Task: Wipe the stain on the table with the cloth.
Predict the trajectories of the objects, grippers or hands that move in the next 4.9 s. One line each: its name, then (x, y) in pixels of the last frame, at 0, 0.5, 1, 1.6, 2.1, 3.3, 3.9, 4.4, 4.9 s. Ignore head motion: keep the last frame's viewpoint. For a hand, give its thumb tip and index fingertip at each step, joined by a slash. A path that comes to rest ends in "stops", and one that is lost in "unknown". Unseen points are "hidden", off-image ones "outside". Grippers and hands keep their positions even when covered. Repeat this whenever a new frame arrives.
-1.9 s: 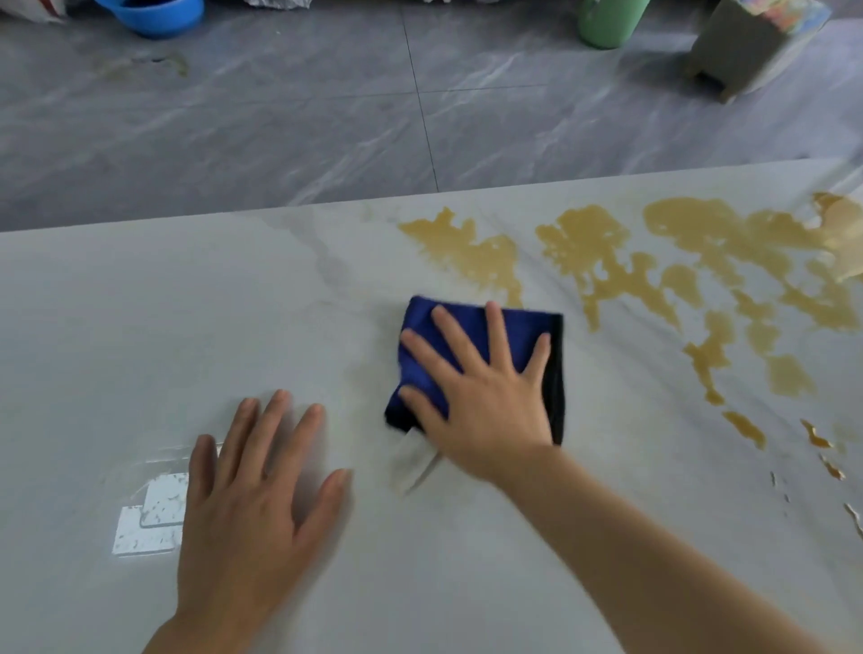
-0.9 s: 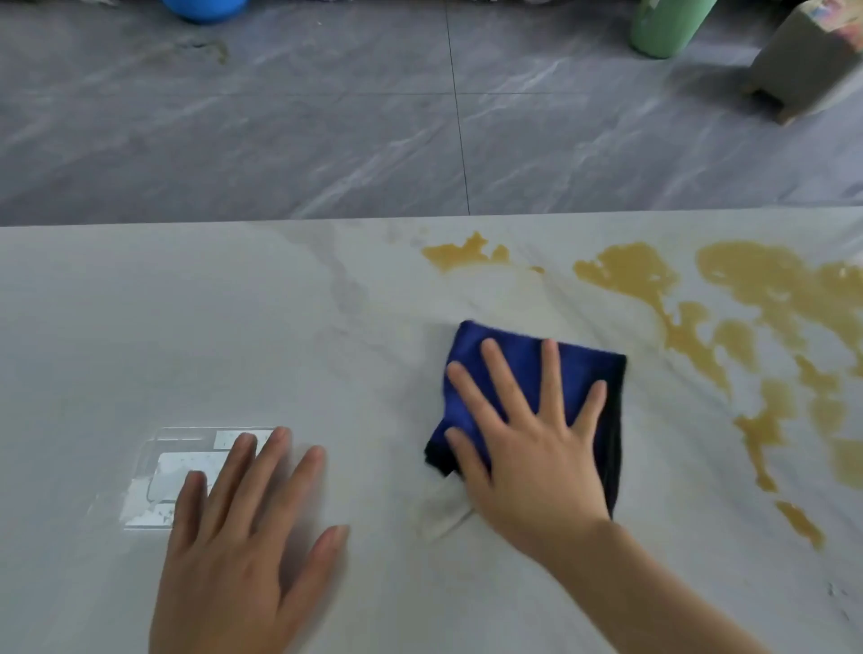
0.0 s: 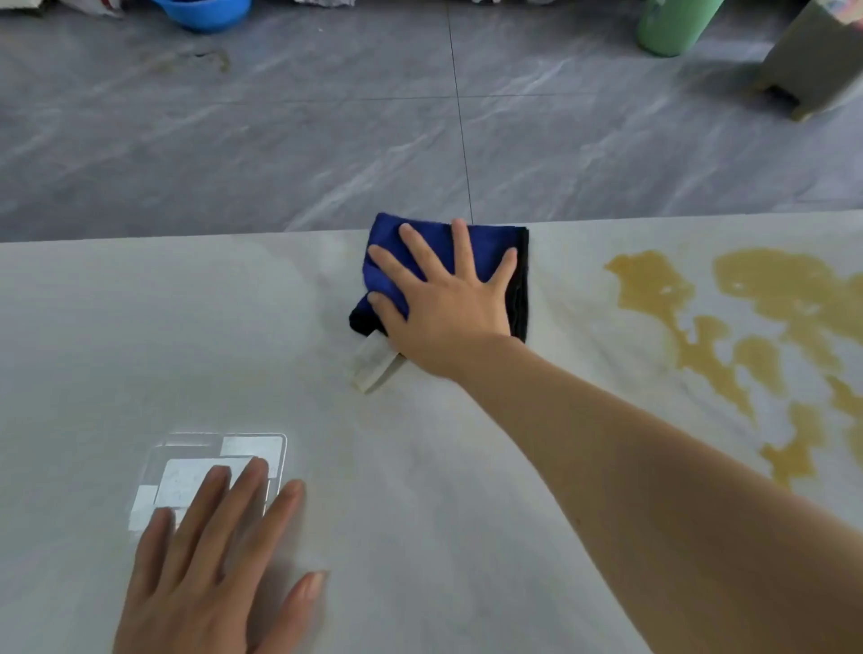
blue cloth with black trim: (445, 279) (544, 319) (623, 369) (726, 345) (818, 344) (832, 592) (831, 633) outside outside
left hand: (320, 556)/(302, 486) (322, 558)/(301, 488) (318, 565)/(297, 487) (312, 569)/(290, 492) (305, 572)/(294, 482) (322, 574)/(293, 489) (308, 574)/(290, 486) (307, 573)/(290, 481) (369, 581)/(326, 477)
right hand: (372, 290)/(376, 239) (466, 332)/(466, 269) (542, 387)/(543, 316) (639, 340)/(649, 285) (728, 323)/(736, 276) (711, 583)/(710, 488) (712, 622)/(710, 521) outside outside/(695, 632)

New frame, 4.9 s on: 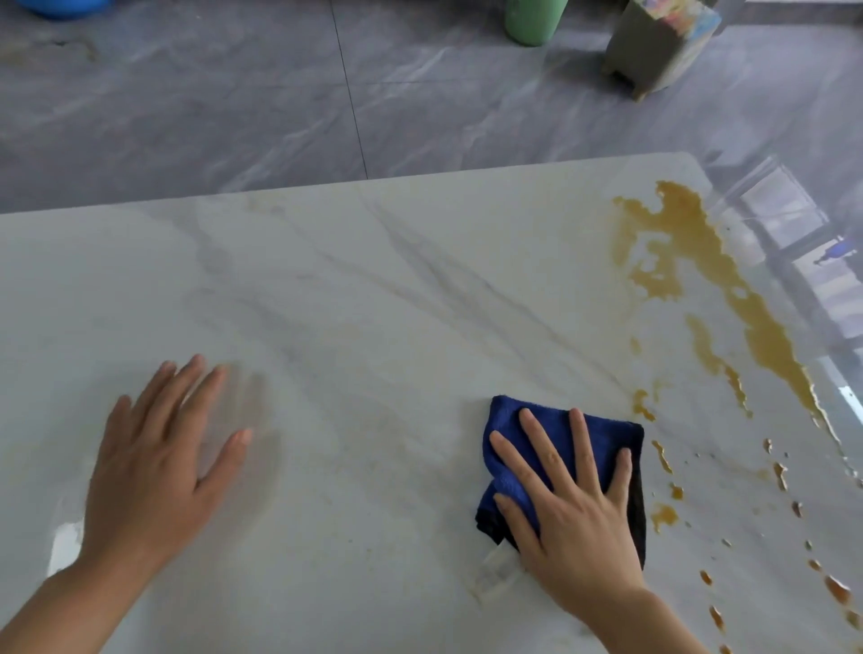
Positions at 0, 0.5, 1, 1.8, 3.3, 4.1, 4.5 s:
blue cloth with black trim: (562, 481) (559, 474) (566, 437) (648, 233) (703, 205) (716, 319) (683, 280)
left hand: (248, 422)/(219, 379) (495, 307)/(468, 266) (513, 301)/(488, 270) (525, 286)/(485, 276) (528, 287)/(485, 274) (526, 287)/(480, 274) (534, 285)/(484, 269)
right hand: (501, 481)/(500, 441) (493, 489)/(494, 437) (507, 452)/(499, 401) (592, 241)/(593, 200) (657, 196)/(658, 168) (650, 329)/(643, 288) (636, 284)/(627, 245)

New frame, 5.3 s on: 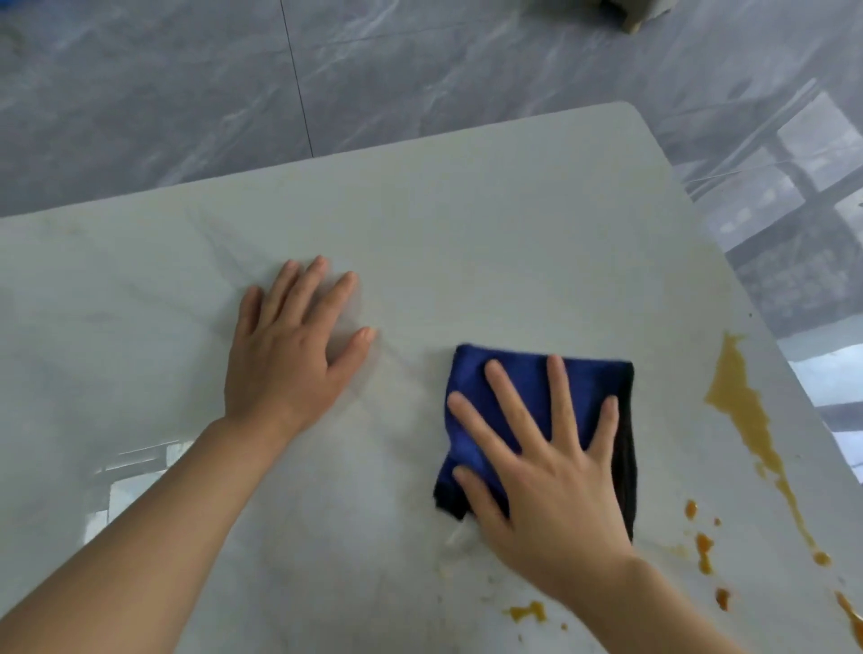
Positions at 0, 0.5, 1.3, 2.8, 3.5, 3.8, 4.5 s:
blue cloth with black trim: (539, 438) (515, 460) (617, 469) (598, 511) (491, 586) (563, 610) (535, 620)
right hand: (452, 471)/(452, 397) (430, 471)/(438, 403) (534, 483)/(526, 424) (516, 542)/(508, 458) (406, 626)/(400, 532) (471, 632)/(480, 535) (448, 642)/(451, 550)

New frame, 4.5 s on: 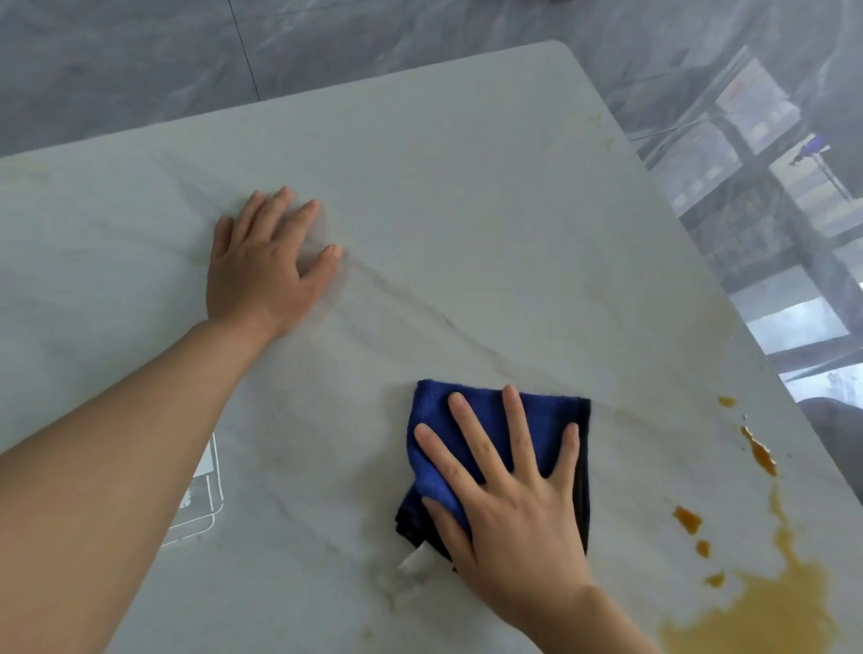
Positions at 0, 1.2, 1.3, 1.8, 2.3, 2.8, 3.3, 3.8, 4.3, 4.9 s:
blue cloth with black trim: (499, 469) (511, 486) (523, 508) (508, 512) (519, 597) (662, 548) (722, 416) (746, 396) (626, 465) (546, 561)
left hand: (327, 246)/(308, 200) outside/(382, 595) outside/(381, 589) outside/(387, 594) outside/(394, 599) outside/(399, 602) outside/(409, 601) outside/(404, 600) outside/(393, 599) outside/(388, 598)
right hand: (426, 494)/(425, 428) (443, 513)/(435, 440) (454, 546)/(445, 473) (448, 566)/(427, 485) outside/(430, 584) (583, 581)/(568, 503) (644, 418)/(645, 352) (675, 395)/(671, 333) (565, 487)/(540, 413) (483, 602)/(460, 514)

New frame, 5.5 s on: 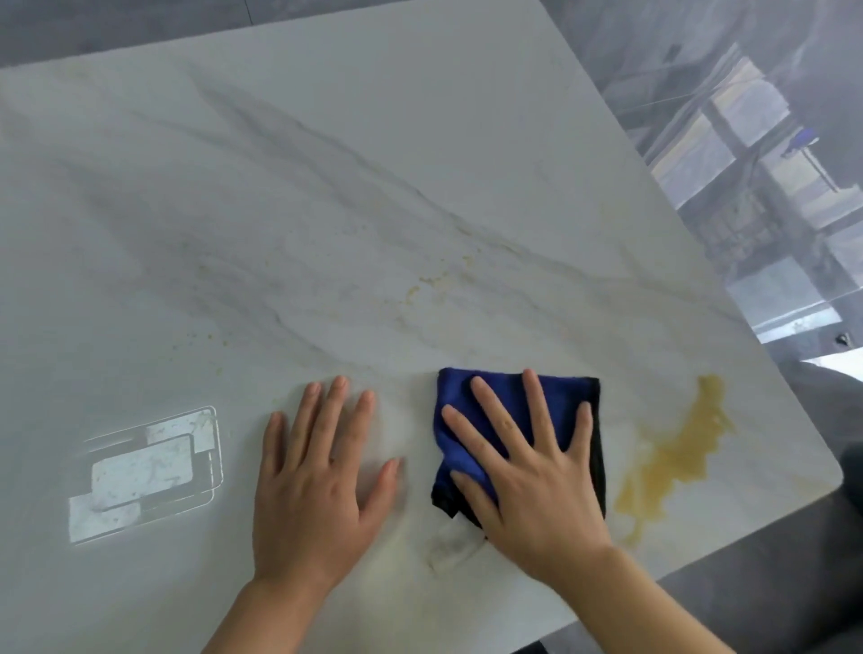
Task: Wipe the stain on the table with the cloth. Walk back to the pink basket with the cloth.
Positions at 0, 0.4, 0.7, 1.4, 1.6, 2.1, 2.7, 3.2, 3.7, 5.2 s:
blue cloth with black trim: (519, 445) (489, 540) (559, 539) (552, 545) (601, 428) (629, 398) (644, 342) (754, 380) (800, 466) hidden
left hand: (387, 458)/(361, 403) (388, 453)/(356, 402) (391, 449)/(355, 401) (396, 448)/(354, 398) (397, 447)/(354, 401) (402, 448)/(356, 398) stops
right hand: (456, 470)/(455, 412) (418, 584)/(406, 501) (482, 576)/(480, 492) (477, 594)/(465, 508) (538, 454)/(528, 390) (567, 422)/(554, 369) (580, 359)/(569, 307) (689, 375)/(691, 323) (775, 482)/(749, 461) unknown

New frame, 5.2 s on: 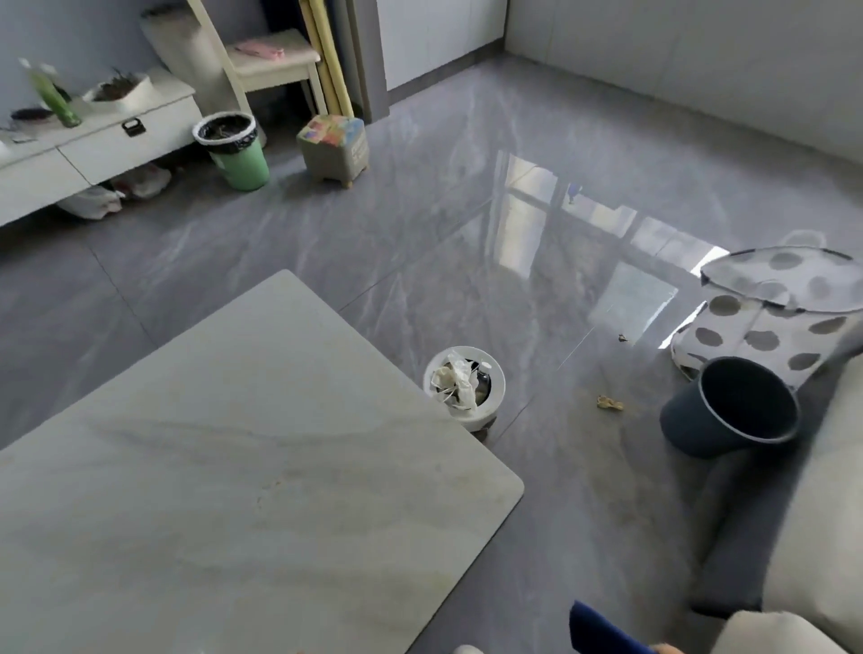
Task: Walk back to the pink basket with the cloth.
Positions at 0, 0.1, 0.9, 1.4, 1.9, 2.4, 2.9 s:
blue cloth with black trim: hidden hidden hidden hidden hidden (838, 263) (742, 161)

